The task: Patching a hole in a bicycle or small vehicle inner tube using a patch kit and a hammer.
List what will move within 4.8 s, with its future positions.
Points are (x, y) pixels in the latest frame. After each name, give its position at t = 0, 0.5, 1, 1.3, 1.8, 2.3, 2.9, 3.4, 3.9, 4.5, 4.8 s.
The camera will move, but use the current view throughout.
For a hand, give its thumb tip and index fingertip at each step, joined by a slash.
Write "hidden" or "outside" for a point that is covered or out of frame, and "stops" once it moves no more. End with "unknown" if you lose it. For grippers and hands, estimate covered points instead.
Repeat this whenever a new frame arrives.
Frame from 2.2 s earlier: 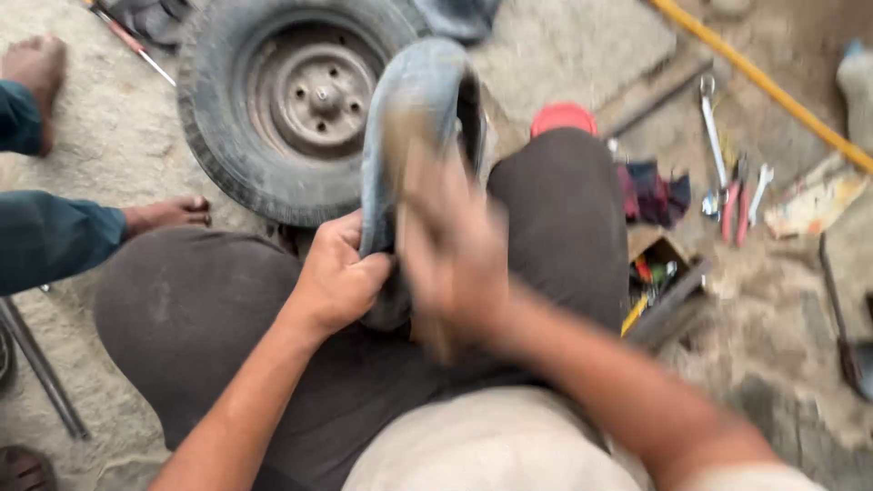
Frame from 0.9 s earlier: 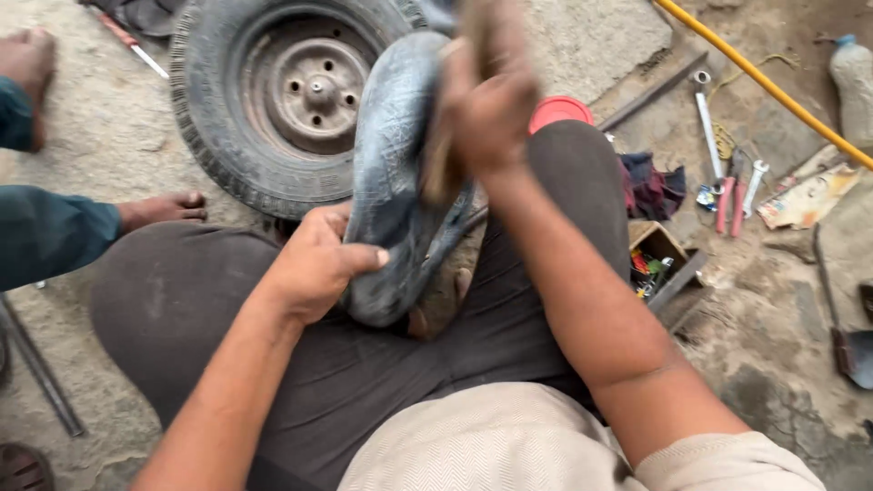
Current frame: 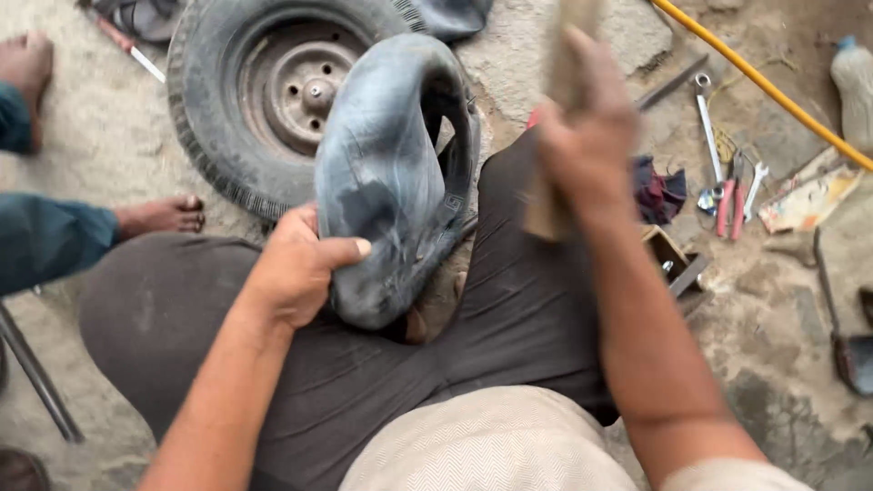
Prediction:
grey rubber inner tube: (391, 180) (408, 180) (399, 179) (377, 176) (382, 161) (372, 168) (375, 164) (385, 167) (393, 168) (401, 173) (412, 147)
wooden sanding block: (562, 116) (610, 104) (496, 79) (458, 155) (461, 169) (463, 173) (456, 171) (514, 122) (485, 124) (432, 185) (418, 267)
left hand: (370, 249)/(384, 209) (379, 236)/(389, 198) (367, 236)/(383, 199) (348, 219)/(353, 178) (288, 209)/(233, 156) (232, 262)/(214, 204) (346, 223)/(305, 173) (354, 231)/(359, 203) (374, 223)/(382, 202) (390, 245)/(412, 221) (392, 233)/(405, 207)
right hand: (549, 101)/(574, 28) (607, 80)/(654, 19) (497, 56)/outside (447, 139)/(469, 77) (446, 136)/(412, 132) (446, 135)/(404, 132) (437, 135)/(404, 126) (507, 92)/(512, 68) (490, 85)/(495, 78) (421, 159)/(431, 112) (456, 85)/(488, 33)

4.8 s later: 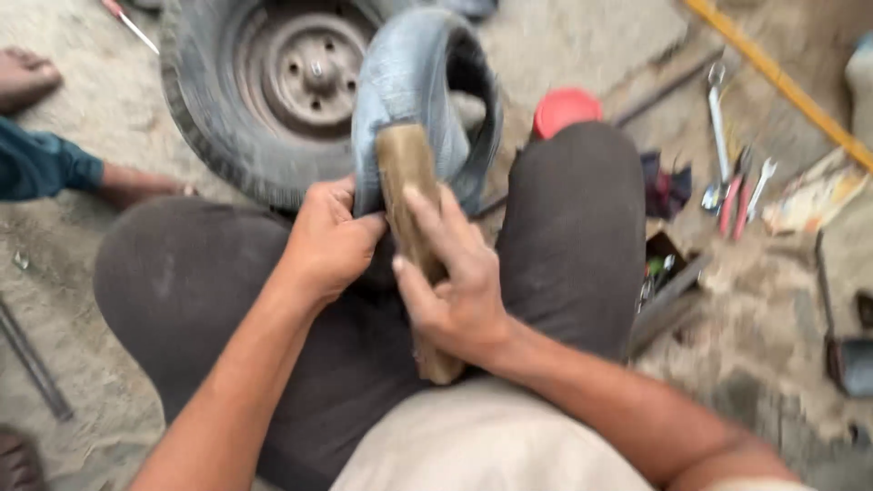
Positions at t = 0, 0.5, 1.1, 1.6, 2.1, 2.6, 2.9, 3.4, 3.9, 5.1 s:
grey rubber inner tube: (416, 123) (409, 133) (421, 146) (428, 132) (418, 138) (430, 137) (417, 132) (439, 135) (412, 139) (414, 147)
wooden sanding block: (420, 248) (453, 159) (502, 160) (448, 238) (480, 115) (538, 78) (486, 97) (554, 72) (490, 181) (494, 169)
left hand: (394, 213)/(408, 186) (411, 231)/(427, 213) (405, 241)/(420, 218) (404, 249)/(421, 224) (406, 265)/(422, 235) (406, 266)/(429, 231) (409, 262)/(433, 231) (405, 260)/(430, 221) (393, 241)/(408, 196) (393, 253)/(410, 200)
right hand: (465, 57)/(500, 1) (443, 111)/(467, 63) (531, 94)/(576, 43) (460, 185)/(470, 132) (483, 72)/(502, 14) (550, 37)/outside (493, 47)/(515, 13) (544, 38)/outside (485, 170)/(499, 113) (480, 169)/(492, 110)

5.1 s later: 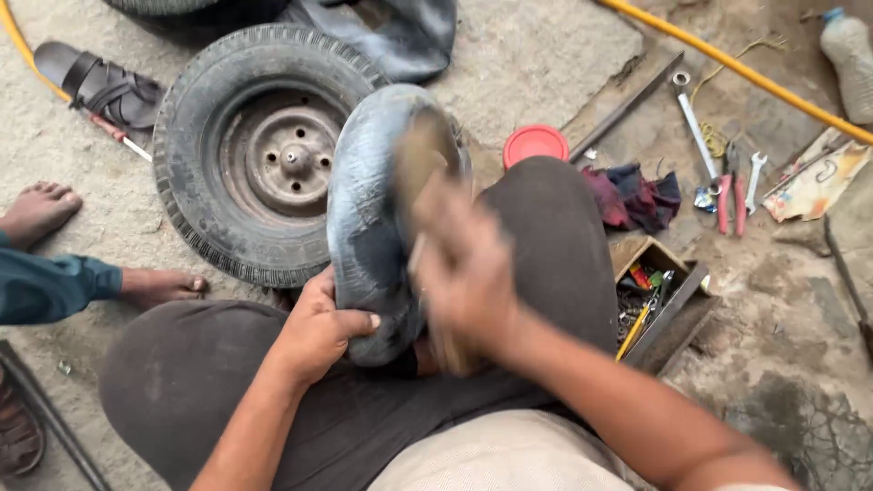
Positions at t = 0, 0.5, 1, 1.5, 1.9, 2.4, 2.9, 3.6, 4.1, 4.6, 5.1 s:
grey rubber inner tube: (379, 221) (391, 218) (392, 231) (399, 226) (351, 220) (341, 214) (345, 192) (357, 198) (357, 212) (356, 248) (360, 270)
wooden sanding block: (439, 239) (417, 257) (434, 152) (470, 138) (433, 211) (440, 230) (455, 211) (452, 221) (446, 242) (440, 223) (375, 208)
left hand: (375, 322)/(386, 269) (377, 334)/(392, 281) (390, 345)/(410, 300) (391, 336)/(406, 280) (329, 303)/(321, 247) (311, 328)/(310, 275) (325, 287)/(338, 259) (328, 295)/(342, 266) (348, 302)/(351, 281) (355, 332)/(362, 311) (376, 345)/(384, 328)
right hand: (429, 239)/(423, 190) (402, 244)/(395, 189) (426, 145)/(440, 87) (453, 125)/(473, 73) (415, 201)/(418, 158) (408, 209)/(385, 184) (421, 189)/(394, 169) (413, 202)/(390, 180) (405, 212)/(388, 184) (421, 211)/(416, 165) (360, 187)/(361, 132)

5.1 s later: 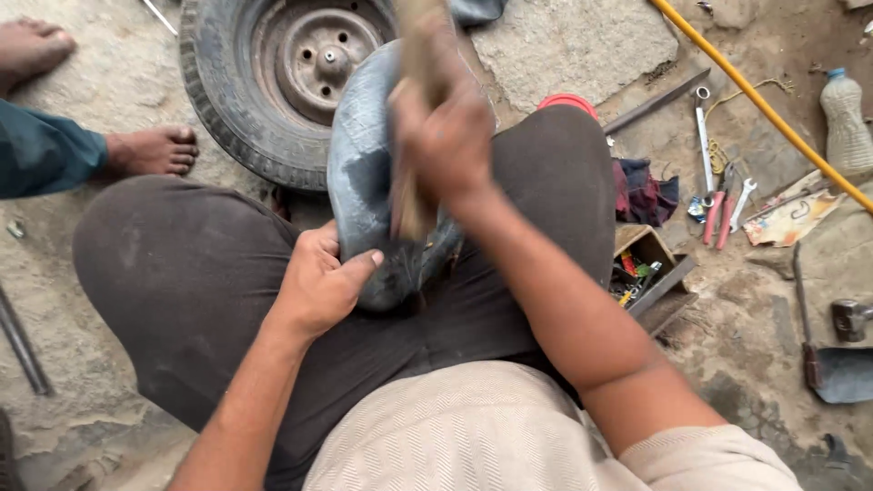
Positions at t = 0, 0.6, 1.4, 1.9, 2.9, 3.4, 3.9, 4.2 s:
grey rubber inner tube: (382, 177) (375, 167) (387, 170) (399, 160) (401, 168) (413, 155) (410, 157) (425, 148)
wooden sanding block: (419, 112) (417, 231) (433, 239) (407, 215) (505, 99) (428, 245) (427, 152) (438, 254)
left hand: (380, 258)/(391, 245) (365, 249)/(374, 231) (378, 258)/(380, 237) (376, 270)/(386, 237) (388, 268)/(399, 231) (388, 262)/(398, 220) (399, 274)/(413, 235) (396, 264)/(403, 212)
right hand: (411, 82)/(427, 23) (441, 141)/(458, 89) (431, 239)/(419, 207) (398, 207)/(392, 156) (480, 101)/(500, 58) (427, 252)/(420, 210) (419, 147)/(429, 88) (431, 272)/(435, 220)

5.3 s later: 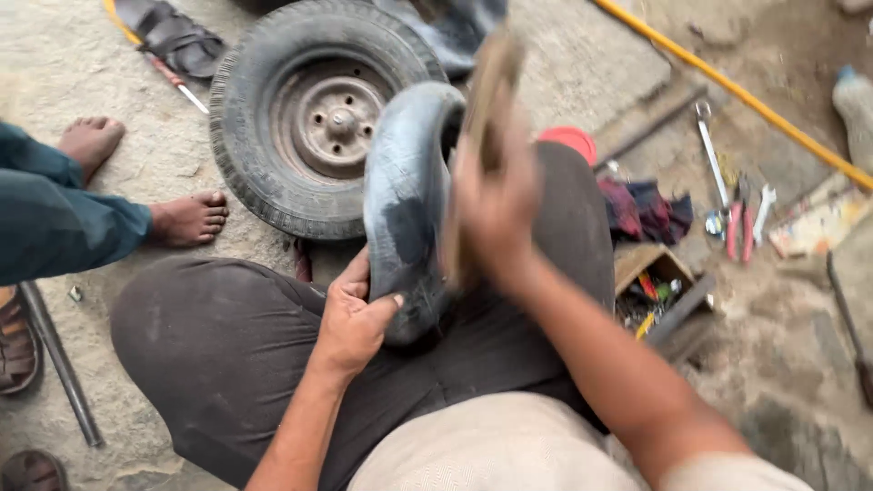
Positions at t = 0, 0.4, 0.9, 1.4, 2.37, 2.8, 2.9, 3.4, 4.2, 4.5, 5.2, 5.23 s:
grey rubber inner tube: (412, 211) (410, 211) (429, 198) (377, 202) (382, 155) (387, 154) (388, 151) (386, 162) (401, 215) (386, 209) stops
wooden sanding block: (477, 157) (478, 155) (429, 278) (472, 174) (481, 201) (485, 196) (488, 196) (482, 207) (564, 180) (581, 212) (579, 247) (581, 245)
left hand: (401, 299)/(401, 235) (399, 303)/(396, 236) (406, 315)/(404, 241) (360, 297)/(341, 221) (371, 251)/(377, 229) (372, 247)/(384, 235) (370, 242)/(384, 232) (377, 257)/(383, 235) (403, 295)/(415, 281) (385, 279)/(393, 261) (385, 270)/(391, 255) (385, 270)/(392, 255)
right hand: (463, 149)/(488, 91) (460, 145)/(479, 98) (437, 293)/(415, 257) (465, 142)/(477, 108) (438, 175)/(423, 160) (441, 168)/(423, 157) (443, 167)/(425, 158) (457, 193)/(448, 159) (570, 140)/(586, 96) (573, 216)/(580, 157) (558, 244)/(575, 182) (563, 245)/(578, 181)

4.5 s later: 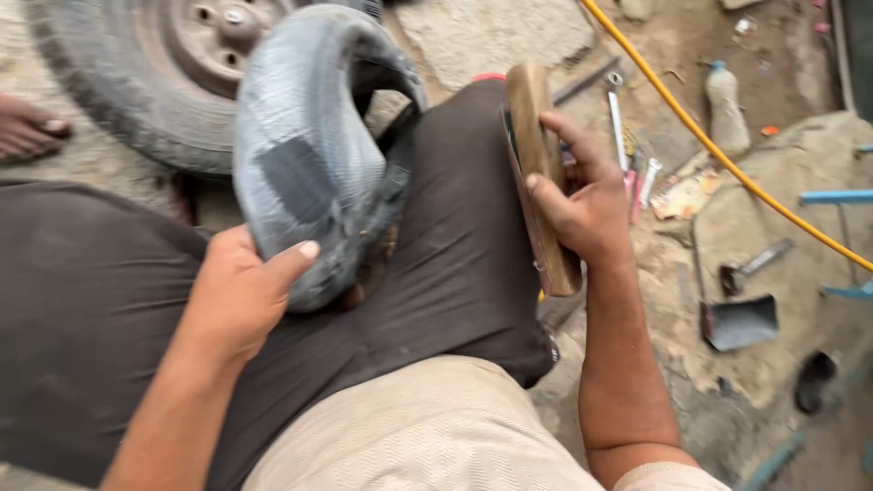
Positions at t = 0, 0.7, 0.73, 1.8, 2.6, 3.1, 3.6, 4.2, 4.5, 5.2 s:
grey rubber inner tube: (316, 157) (319, 156) (324, 155) (341, 153) (335, 134) (346, 128) (342, 123) (351, 141) (362, 146) (344, 143)
wooden sanding block: (542, 180) (536, 217) (537, 215) (420, 74) (432, 85) (374, 229) (390, 120) (429, 139) (443, 75) (390, 98)
left hand: (315, 246)/(324, 224) (315, 235)/(323, 216) (315, 234)/(323, 216) (327, 247)/(341, 228) (327, 235)/(338, 214) (325, 234)/(339, 208) (337, 254)/(353, 237) (329, 243)/(352, 190) (321, 252)/(356, 217) (336, 260)/(367, 204)
right hand: (534, 184)/(547, 117) (514, 213)/(539, 146) (517, 214)/(541, 144) (401, 38)/(407, 26) (434, 38)/outside (400, 130)/(430, 69) (378, 95)/(408, 28) (418, 125)/(420, 110) (438, 39)/outside (384, 51)/(404, 0)

